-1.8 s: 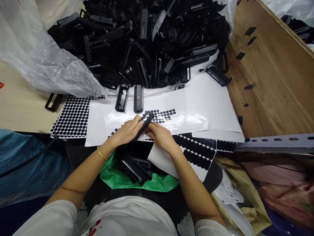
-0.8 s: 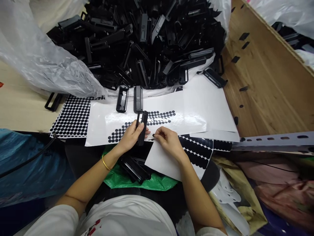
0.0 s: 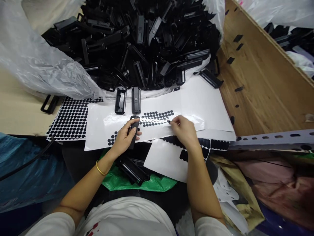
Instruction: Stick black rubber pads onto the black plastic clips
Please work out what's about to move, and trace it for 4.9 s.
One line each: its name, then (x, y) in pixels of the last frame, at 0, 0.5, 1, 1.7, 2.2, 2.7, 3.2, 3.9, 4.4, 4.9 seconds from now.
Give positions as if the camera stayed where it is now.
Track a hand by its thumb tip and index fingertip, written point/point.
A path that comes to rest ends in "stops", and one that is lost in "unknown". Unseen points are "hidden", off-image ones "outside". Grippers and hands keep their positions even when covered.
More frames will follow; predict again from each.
black plastic clip: (133, 131) (133, 132) (142, 136) (144, 140) (154, 143) (154, 150) (151, 154) (148, 155) (139, 161) (135, 172)
oblong black rubber pad: hidden hidden hidden hidden (182, 156) (167, 155) (159, 145) hidden hidden hidden
left hand: (138, 127)/(139, 120) (137, 127)/(135, 117) (142, 128)/(145, 128) (145, 132)/(146, 132) (155, 134)/(157, 138) (157, 139)/(158, 135) (155, 143)/(157, 139) (157, 148)/(157, 136) (152, 150)/(152, 142) (124, 107)/(122, 111)
right hand: (169, 126)/(168, 128) (184, 119)/(182, 118) (165, 123)/(164, 127) (147, 137)/(148, 140) (184, 152)/(184, 152) (173, 150)/(173, 156) (162, 141)/(164, 146) (158, 141)/(159, 145) (163, 138)/(165, 139) (139, 133)/(137, 133)

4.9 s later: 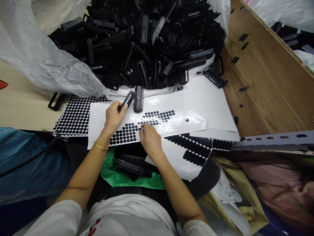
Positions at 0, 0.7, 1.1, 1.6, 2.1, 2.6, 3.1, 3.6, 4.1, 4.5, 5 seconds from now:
black plastic clip: (126, 102) (145, 132) (145, 133) (150, 137) (159, 139) (156, 150) (153, 150) (151, 150) (149, 149) (144, 159) (139, 170)
oblong black rubber pad: hidden hidden hidden hidden (184, 155) (165, 142) hidden hidden hidden hidden hidden
left hand: (127, 106)/(125, 110) (144, 129)/(145, 130) (143, 130)/(144, 131) (149, 132)/(150, 135) (160, 132)/(159, 137) (160, 140)/(161, 136) (157, 141)/(159, 136) (160, 144)/(159, 136) (158, 144)/(158, 137) (152, 152)/(154, 145) (139, 108)/(137, 92)
right hand: (141, 131)/(139, 131) (149, 130)/(150, 133) (148, 132)/(149, 135) (179, 144)/(179, 144) (186, 152)/(186, 154) (170, 138)/(171, 143) (165, 137)/(165, 142) (163, 137)/(163, 141) (160, 137)/(160, 141) (167, 133)/(169, 134) (145, 125)/(144, 124)

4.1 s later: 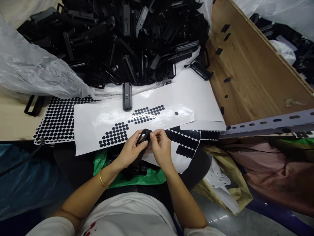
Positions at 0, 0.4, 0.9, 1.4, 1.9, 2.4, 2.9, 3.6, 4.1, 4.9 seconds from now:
black plastic clip: (141, 147) (136, 157) (132, 169) (132, 169) (132, 169) (132, 169) (132, 169) hidden hidden hidden
black plastic clip: (127, 96) (127, 96) (127, 94) (137, 130) (138, 134) (148, 136) (148, 136) (146, 139) (146, 138) (144, 138)
oblong black rubber pad: hidden hidden hidden hidden hidden (179, 150) (173, 151) (148, 145) hidden hidden
left hand: (149, 141)/(149, 133) (143, 149)/(145, 142) (128, 105)/(124, 89) (137, 123)/(139, 128) (139, 128)/(141, 131) (147, 130)/(151, 131) (149, 133)/(151, 130) (148, 137)/(150, 131) (148, 136)/(150, 131) (146, 150)/(148, 130)
right hand: (151, 133)/(152, 137) (158, 128)/(159, 129) (136, 123)/(134, 122) (142, 129)/(144, 132) (142, 132)/(143, 135) (179, 147)/(179, 147) (173, 148)/(174, 152) (148, 142)/(151, 147) (148, 141)/(150, 146) (150, 141)/(151, 141)

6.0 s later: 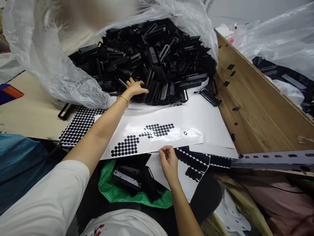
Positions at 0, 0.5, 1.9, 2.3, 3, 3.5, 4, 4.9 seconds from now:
black plastic clip: hidden (154, 106) (151, 150) (150, 150) (156, 153) stops
oblong black rubber pad: hidden hidden hidden hidden (187, 172) (185, 171) (162, 164) hidden
left hand: (150, 93)/(144, 86) (151, 116)/(152, 110) (155, 144)/(151, 149) (154, 144)/(151, 149) (162, 147)/(159, 150) (162, 146)/(159, 150) (160, 155)/(162, 147) (156, 155)/(159, 145)
right hand: (161, 149)/(161, 151) (161, 149)/(162, 150) (157, 149)/(157, 153) (155, 150)/(155, 153) (187, 169)/(187, 171) (188, 168)/(188, 171) (166, 160)/(168, 165) (158, 156)/(160, 160)

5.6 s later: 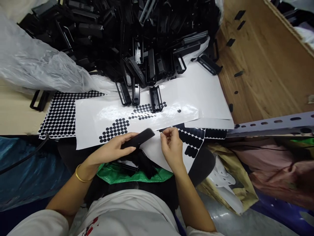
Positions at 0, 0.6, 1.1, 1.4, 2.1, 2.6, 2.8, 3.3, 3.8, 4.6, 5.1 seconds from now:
black plastic clip: (138, 140) (124, 162) hidden hidden hidden hidden hidden hidden hidden hidden hidden
black plastic clip: (156, 99) (150, 101) (143, 132) (143, 132) (146, 132) (154, 135) (153, 135) (152, 130) (163, 134) (169, 143) (155, 141)
white sheet of oblong black pads: (175, 147) (175, 147) (175, 147) (175, 147) (175, 147) (175, 147) (175, 147) (173, 146) (174, 147) (180, 143) (170, 145)
oblong black rubber pad: hidden hidden hidden hidden hidden hidden hidden hidden hidden (187, 144) (179, 146)
left hand: (138, 147)/(143, 132) (152, 99)/(148, 103) (144, 125)/(145, 126) (144, 126)/(144, 127) (148, 125)/(147, 128) (156, 124)/(158, 126) (157, 124)/(159, 126) (154, 120)/(158, 119) (168, 126)/(165, 132) (177, 146)/(184, 140) (161, 130)/(162, 130)
right hand: (161, 134)/(163, 134) (156, 116)/(155, 115) (147, 129)/(149, 133) (147, 130)/(148, 134) (180, 140)/(179, 140) (185, 144)/(186, 144) (183, 144)/(184, 145) (171, 128)/(174, 120) (178, 130)/(177, 126) (186, 143)/(186, 141) (182, 141)/(181, 144)

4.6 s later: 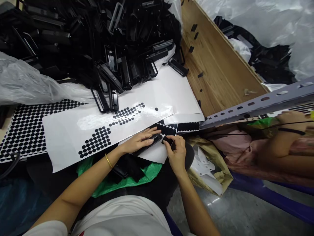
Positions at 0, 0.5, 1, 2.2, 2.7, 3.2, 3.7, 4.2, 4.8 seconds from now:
black plastic clip: (149, 142) (137, 142) (136, 146) (133, 150) (127, 148) (123, 162) hidden hidden hidden
black plastic clip: (114, 100) (114, 100) (114, 100) (114, 100) (114, 100) (110, 95) (121, 124) (124, 128) (129, 128)
white sheet of oblong black pads: (157, 140) (149, 143) stops
oblong black rubber pad: (166, 140) (159, 143) (142, 139) hidden hidden hidden hidden hidden hidden
left hand: (155, 143)/(160, 137) (139, 131)/(141, 130) (136, 135)/(140, 134) (138, 139)/(138, 137) (131, 150)/(133, 146) (118, 99)/(114, 96) (122, 122)/(127, 121) (124, 127)/(129, 123) (130, 127)/(133, 125)
right hand: (165, 140)/(165, 137) (161, 138)/(161, 141) (145, 136)/(147, 139) (139, 134)/(141, 137) (138, 131)/(140, 131) (133, 118)/(132, 118) (129, 123)/(131, 126) (128, 127)/(129, 130) (159, 141)/(165, 139)

